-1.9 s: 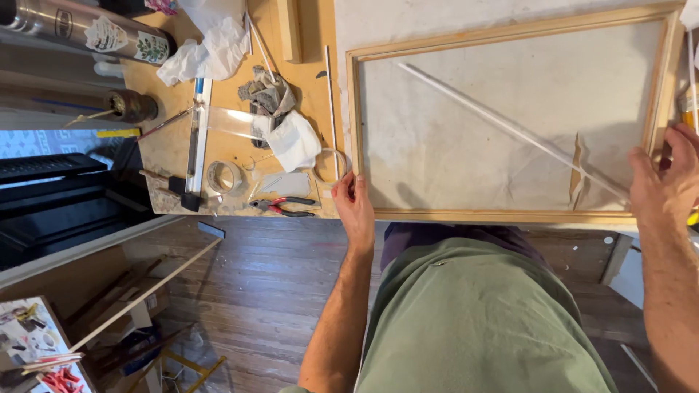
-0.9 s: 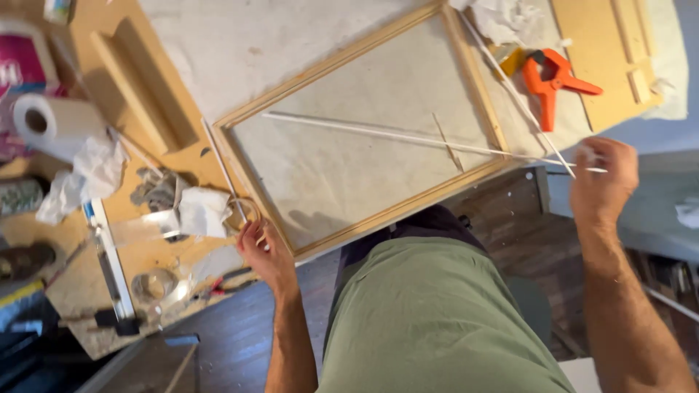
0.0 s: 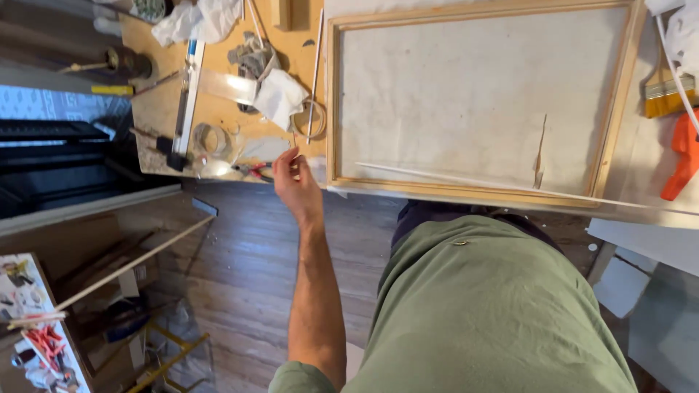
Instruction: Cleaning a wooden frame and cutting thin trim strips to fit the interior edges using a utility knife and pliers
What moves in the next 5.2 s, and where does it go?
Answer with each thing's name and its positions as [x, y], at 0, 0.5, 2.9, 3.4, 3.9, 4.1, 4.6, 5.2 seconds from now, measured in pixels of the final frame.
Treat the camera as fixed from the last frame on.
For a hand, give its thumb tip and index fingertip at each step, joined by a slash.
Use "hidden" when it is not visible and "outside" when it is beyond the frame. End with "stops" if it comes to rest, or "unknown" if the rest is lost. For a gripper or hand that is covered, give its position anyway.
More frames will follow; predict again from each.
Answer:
white trim strip: [533, 180] [521, 197] hidden hidden outside outside outside [674, 180]
yellow and black utility knife: hidden hidden [563, 190] [644, 309] outside outside outside outside
left hand: [301, 159]/[297, 150] [336, 188]/[342, 176] [564, 198]/[577, 188] [620, 310]/[609, 297] outside outside outside outside

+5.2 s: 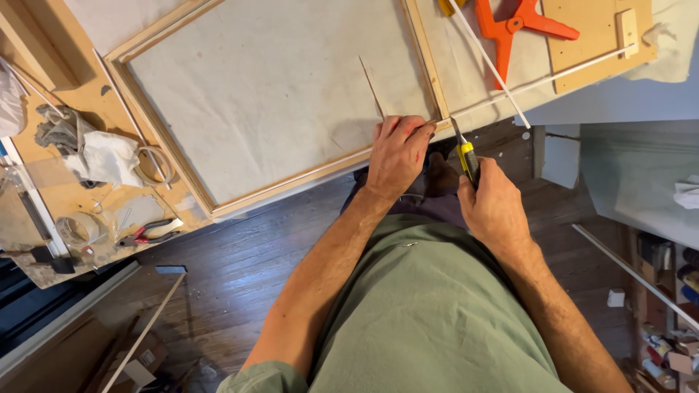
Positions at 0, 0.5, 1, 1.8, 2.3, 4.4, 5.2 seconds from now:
white trim strip: [358, 155] [361, 151] [362, 149] [363, 148] [361, 149] [200, 238] [200, 238]
yellow and black utility knife: [467, 156] [458, 152] [456, 152] [455, 152] [454, 153] [493, 146] [486, 75]
short white trim offcut: hidden hidden hidden hidden hidden [474, 116] [113, 159]
left hand: [429, 130]/[430, 129] [426, 129]/[431, 129] [433, 129]/[436, 127] [428, 129]/[436, 127] [430, 129]/[435, 128] [467, 148]/[465, 101] [177, 151]/[150, 139]
right hand: [463, 178]/[477, 165] [456, 175]/[467, 159] [456, 176]/[464, 161] [454, 178]/[464, 162] [453, 177]/[464, 170] [494, 95]/[500, 110] [470, 72]/[503, 77]

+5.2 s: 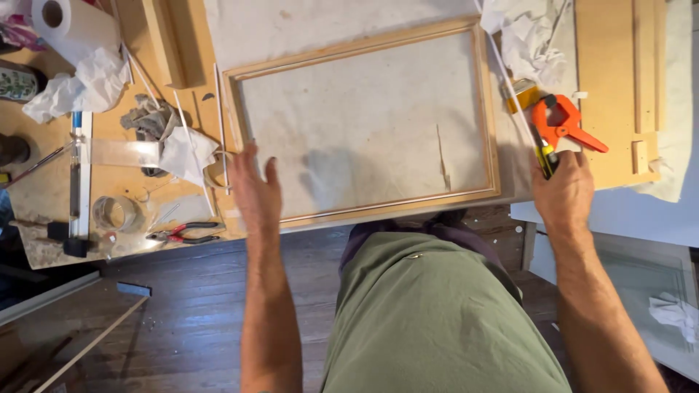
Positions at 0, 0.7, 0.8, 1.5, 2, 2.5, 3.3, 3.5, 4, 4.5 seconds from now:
white trim strip: [377, 206] [377, 206] [377, 206] [377, 206] [396, 203] [389, 206] [381, 209] stops
white trim strip: [497, 55] [470, 107] [410, 103] [272, 53] [272, 53] [272, 53] [272, 53] [272, 53] [304, 32] [289, 85]
yellow and black utility knife: [546, 158] [567, 203] [551, 208] [549, 190] [541, 163] [532, 143] [535, 158] stops
left hand: [271, 157]/[253, 141] [448, 165]/[440, 141] [442, 134]/[439, 122] [325, 134]/[333, 131] [396, 216]/[397, 214] [337, 226]/[334, 221] [333, 210]/[328, 205] [280, 128]/[281, 122] [235, 55]/[240, 51] [220, 115]/[221, 103]
right hand: [529, 154]/[553, 164] [525, 219]/[545, 217] [518, 221]/[531, 224] [537, 202]/[553, 211] [532, 165]/[555, 149] [525, 166]/[545, 141] [429, 221]/[429, 216] [435, 213]/[435, 213] [453, 236]/[452, 234] [457, 195]/[457, 188]

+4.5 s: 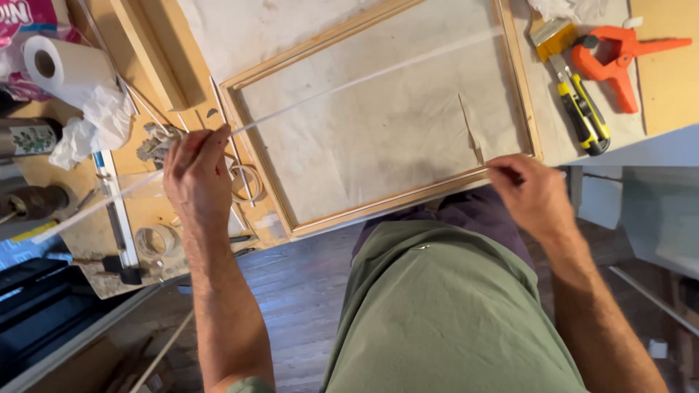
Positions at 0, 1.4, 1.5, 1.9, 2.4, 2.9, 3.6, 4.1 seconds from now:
white trim strip: [284, 111] [244, 63] [241, 63] [202, 67] [188, 78] [203, 71] [218, 65] [217, 56]
yellow and black utility knife: [581, 109] [534, 156] [508, 161] [407, 171] [400, 174] [401, 180] [391, 179] [389, 179]
left hand: [225, 138]/[222, 126] [238, 92]/[238, 81] [243, 88]/[239, 85] [231, 86]/[227, 79] [218, 108]/[216, 102] [218, 109]/[218, 101] [240, 95]/[239, 87] [238, 82]/[243, 77]
right hand: [490, 173]/[490, 164] [525, 177]/[537, 161] [498, 182]/[507, 168] [403, 192]/[412, 170] [400, 194]/[406, 175] [399, 199]/[407, 179] [391, 198]/[397, 178] [388, 199]/[396, 180]

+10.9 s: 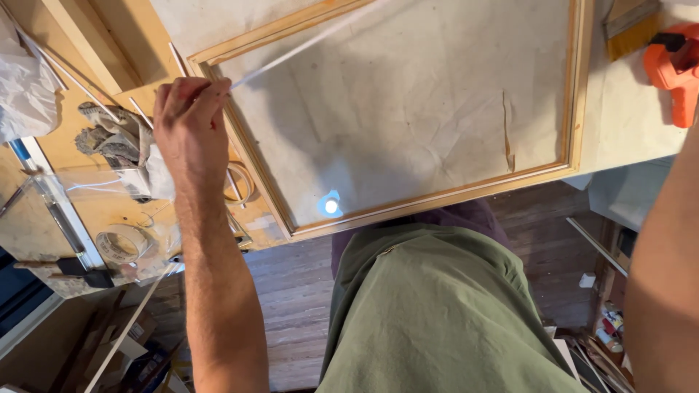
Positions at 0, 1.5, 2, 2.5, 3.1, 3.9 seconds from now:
white trim strip: [360, 13] [331, 20] [323, 31] [323, 24] outside [335, 13]
left hand: [221, 90]/[226, 84] [218, 60]/[215, 59] [215, 88]/[193, 66] [206, 71]/[202, 56] [211, 71]/[211, 65] [207, 68]/[211, 73]

